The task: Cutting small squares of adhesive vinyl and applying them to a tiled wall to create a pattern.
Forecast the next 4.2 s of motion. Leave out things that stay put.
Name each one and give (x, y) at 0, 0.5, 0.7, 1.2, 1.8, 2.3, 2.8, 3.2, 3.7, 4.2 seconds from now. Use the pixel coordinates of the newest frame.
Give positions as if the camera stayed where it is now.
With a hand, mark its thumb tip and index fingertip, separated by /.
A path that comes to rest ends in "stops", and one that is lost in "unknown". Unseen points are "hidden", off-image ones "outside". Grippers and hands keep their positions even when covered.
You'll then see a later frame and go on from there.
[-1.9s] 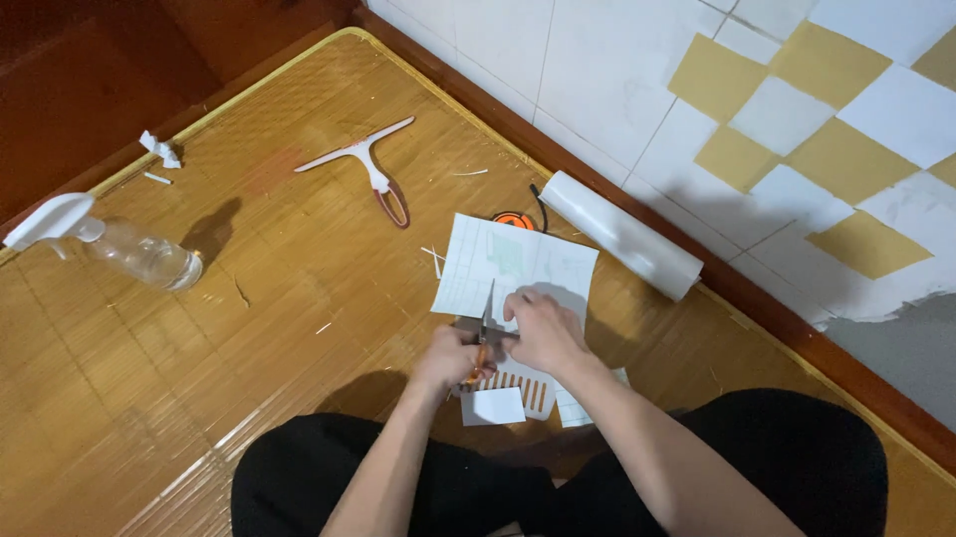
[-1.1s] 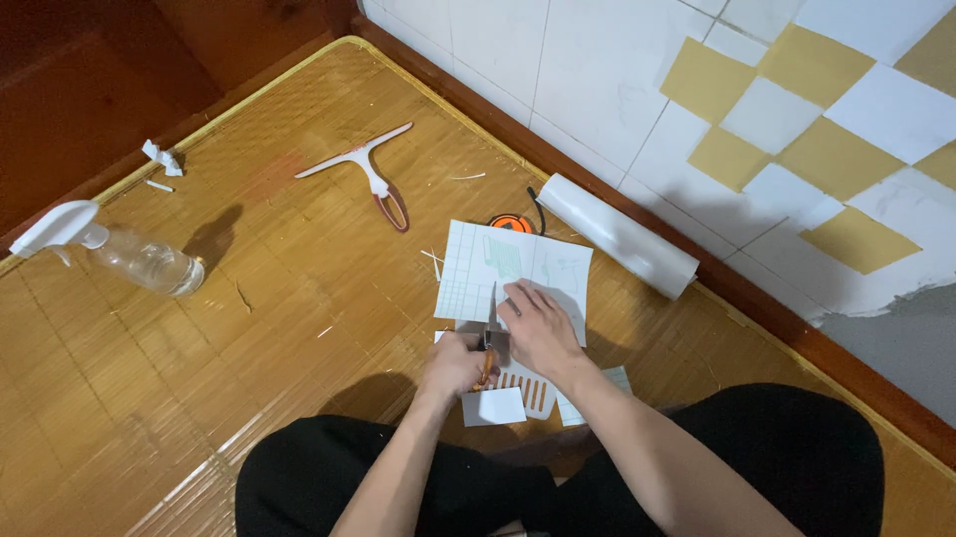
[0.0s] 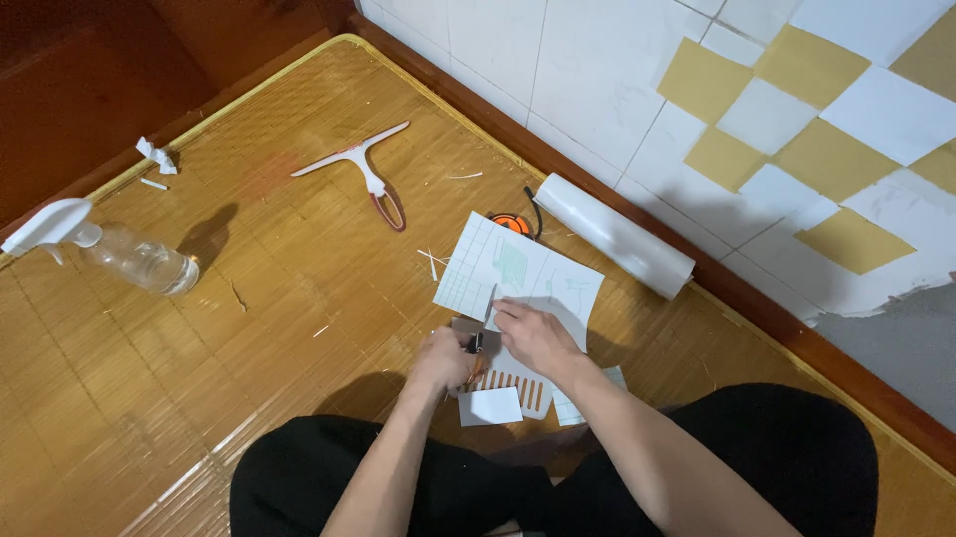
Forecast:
orange-handled scissors: (480, 339) (478, 338) (476, 339) (477, 341) (484, 350) (472, 353) (482, 339) (490, 328) (500, 314) (479, 319)
large grid-backed vinyl sheet: (520, 279) (520, 280) (519, 283) (515, 290) (528, 301) (517, 306) (512, 310) (510, 315) (506, 327) (532, 344)
left hand: (488, 368)/(480, 357) (488, 365)/(477, 355) (486, 364)/(476, 355) (487, 362)/(474, 352) (477, 366)/(487, 355) (475, 364)/(473, 343) (484, 364)/(471, 332) (499, 353)/(477, 354) (491, 358)/(489, 325) (490, 348)/(485, 321)
right hand: (503, 330)/(501, 328) (499, 329)/(494, 332) (497, 331)/(491, 335) (492, 340)/(491, 345) (554, 267)/(562, 266) (554, 260)/(560, 289) (543, 266)/(554, 294) (538, 270)/(548, 299) (531, 277)/(538, 303) (542, 282)/(542, 299)

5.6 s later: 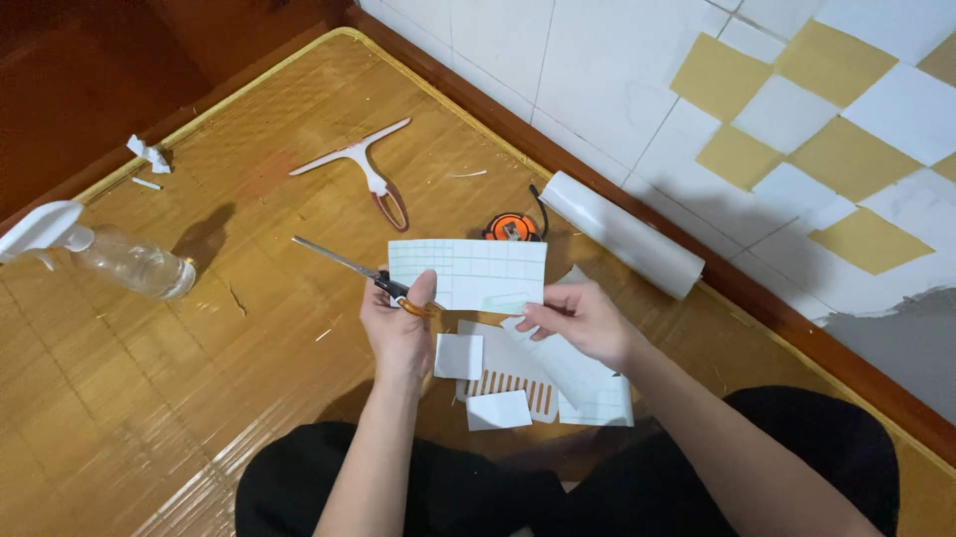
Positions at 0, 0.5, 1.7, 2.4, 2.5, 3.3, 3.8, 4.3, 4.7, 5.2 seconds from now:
orange-handled scissors: (381, 279) (401, 278) (491, 314) (488, 313) (488, 312) (486, 310) (486, 309) (485, 311) (485, 311) (502, 344)
white grid-backed vinyl piece: (468, 276) (507, 264) (510, 249) (510, 249) (511, 249) (506, 251) (506, 252) (505, 253) (505, 255) (543, 305)
left hand: (436, 272)/(405, 269) (455, 286)/(426, 275) (504, 355)/(502, 328) (501, 353)/(499, 331) (500, 353)/(499, 330) (501, 347)/(499, 325) (500, 345)/(495, 326) (499, 343)/(495, 327) (498, 346)/(493, 328) (484, 370)/(499, 358)
right hand: (523, 308)/(517, 308) (538, 263)/(542, 251) (544, 254)/(544, 246) (544, 255)/(545, 246) (544, 255)/(545, 245) (540, 258)/(545, 242) (543, 255)/(552, 236) (543, 256)/(551, 237) (556, 243)/(566, 222) (551, 263)/(547, 251)

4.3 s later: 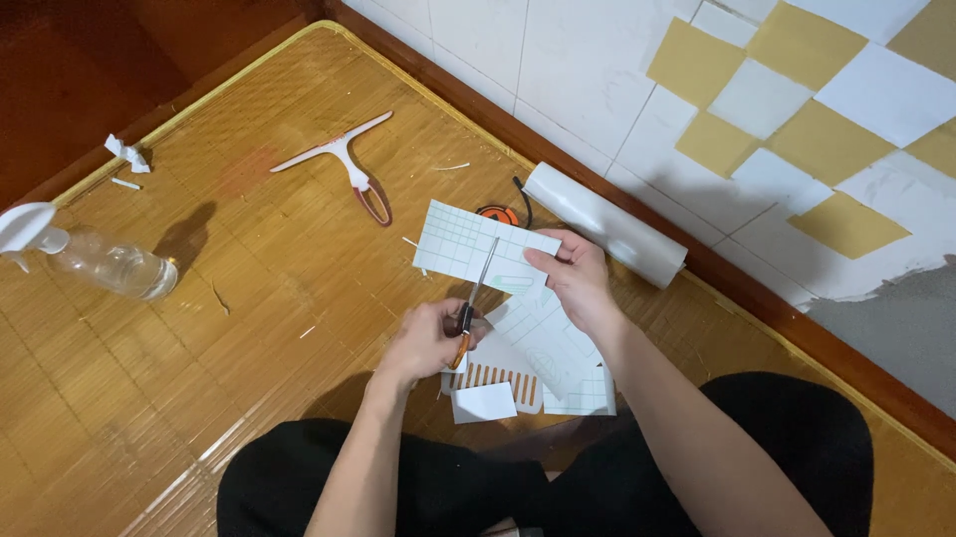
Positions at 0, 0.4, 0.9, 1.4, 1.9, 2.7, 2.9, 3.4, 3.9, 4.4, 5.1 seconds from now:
orange-handled scissors: (468, 307) (469, 308) (486, 340) (462, 345) (463, 347) (461, 349) (447, 351) (435, 298) (409, 294) (460, 319) (483, 308)
white grid-backed vinyl piece: (487, 249) (487, 251) (525, 300) (530, 302) (520, 312) (518, 315) (520, 305) (499, 267) (490, 295) (521, 221) (499, 238)
left hand: (482, 339)/(479, 323) (481, 343)/(478, 324) (468, 367)/(483, 355) (449, 393)/(460, 367) (450, 390)/(463, 364) (449, 390)/(460, 371) (449, 385)/(460, 358) (462, 316)/(454, 308) (434, 323)/(425, 299) (475, 355)/(469, 329) (503, 339)/(493, 320)
right hand: (524, 250)/(532, 231) (537, 237)/(546, 215) (531, 257)/(528, 245) (540, 262)/(533, 273) (528, 270)/(521, 280) (524, 271)/(518, 280) (528, 260)/(523, 271) (532, 250)/(536, 247) (525, 286)/(524, 267) (547, 235)/(562, 223) (526, 251)/(534, 233)

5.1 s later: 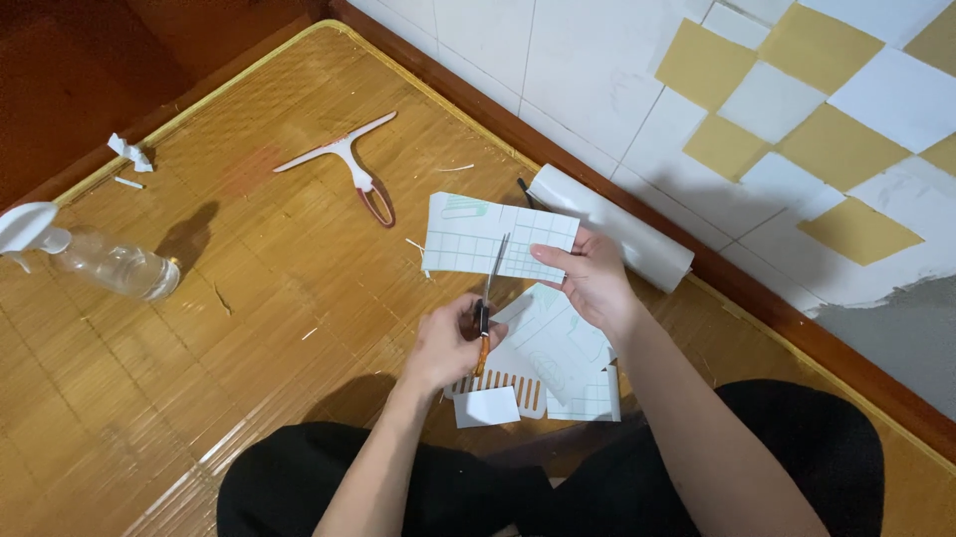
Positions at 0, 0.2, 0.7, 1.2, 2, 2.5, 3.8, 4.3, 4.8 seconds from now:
orange-handled scissors: (485, 307) (483, 305) (482, 304) (482, 300) (479, 293) (438, 280) (440, 352) hidden hidden
white grid-backed vinyl piece: (502, 237) (501, 237) (500, 234) (495, 243) (484, 252) (524, 257) (565, 283) (615, 250) (766, 256)
left hand: (505, 339)/(495, 319) (502, 336)/(494, 317) (501, 333)/(492, 317) (506, 327)/(492, 312) (503, 319)/(488, 305) (471, 296)/(457, 281) (423, 374)/(414, 373) (531, 373)/(521, 331) (813, 236)/(875, 162)
right hand: (529, 250)/(538, 232) (530, 250)/(537, 231) (532, 249)/(539, 230) (529, 255)/(534, 233) (519, 265)/(522, 244) (519, 262)/(525, 246) (579, 300)/(572, 244) (625, 263)/(621, 219) (745, 232)/(755, 192)

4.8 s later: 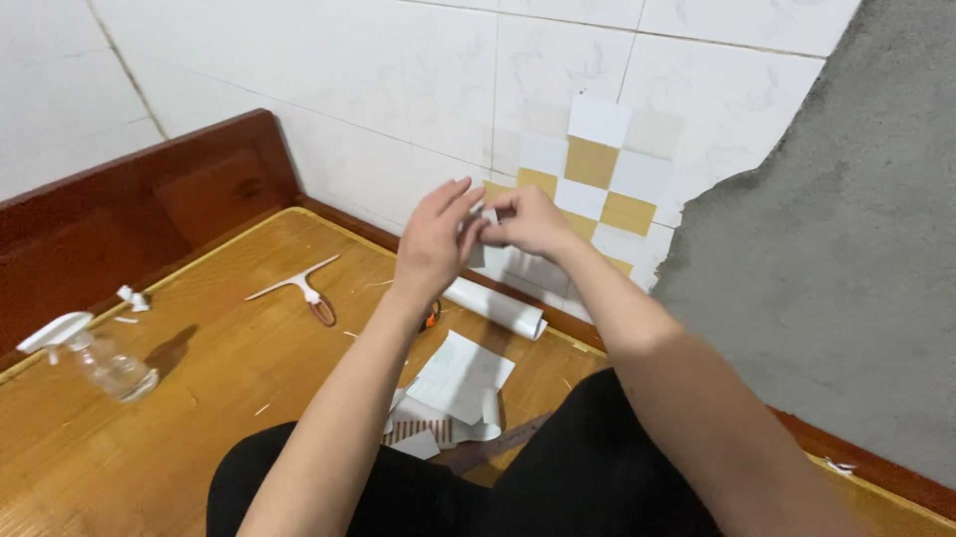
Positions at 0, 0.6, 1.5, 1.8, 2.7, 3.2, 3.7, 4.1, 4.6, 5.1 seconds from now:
white grid-backed vinyl piece: (482, 239) (481, 203) (497, 265) (491, 263) (502, 293) stops
left hand: (481, 221)/(480, 192) (474, 169)/(473, 152) (501, 229)/(500, 217) (493, 228)/(496, 223) (505, 268)/(502, 256) (509, 275)/(506, 263) (508, 267)/(507, 256) (509, 266)/(508, 255) (507, 267)/(507, 258) (508, 271)/(505, 263)
right hand: (480, 236)/(481, 221) (490, 164)/(493, 139) (510, 232)/(513, 190) (506, 233)/(511, 198) (512, 261)/(514, 234) (512, 267)/(517, 234) (513, 261)/(514, 234) (511, 262)/(515, 233) (510, 259)/(510, 241) (508, 261)/(505, 243)

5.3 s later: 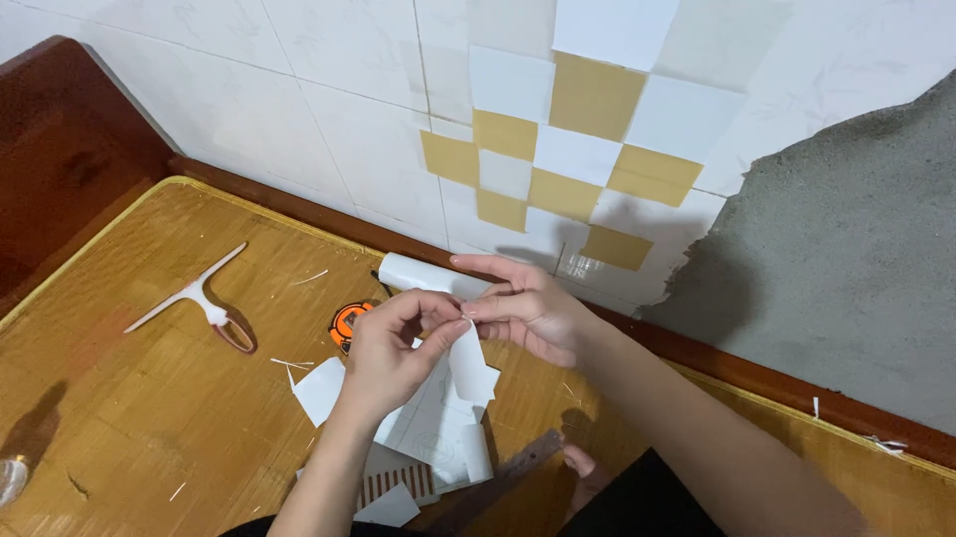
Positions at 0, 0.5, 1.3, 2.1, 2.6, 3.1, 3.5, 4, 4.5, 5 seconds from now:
white grid-backed vinyl piece: (468, 361) (484, 346) (472, 332) (461, 334) (438, 330) (451, 324) (526, 270) (551, 211) (554, 200) (575, 189)
left hand: (466, 327)/(458, 318) (459, 317)/(451, 324) (423, 301)/(421, 278) (443, 315)/(413, 280) (448, 314)/(435, 287) (444, 323)/(448, 299) (500, 249)/(497, 238) (527, 179)/(524, 179) (531, 163)/(527, 165) (555, 172)/(552, 173)
right hand: (464, 307)/(456, 260) (476, 309)/(473, 255) (470, 314)/(470, 303) (463, 327)/(452, 305) (453, 327)/(465, 324) (462, 308)/(474, 302) (531, 256)/(544, 248) (576, 188)/(581, 197) (583, 168)/(583, 183) (596, 162)/(601, 174)

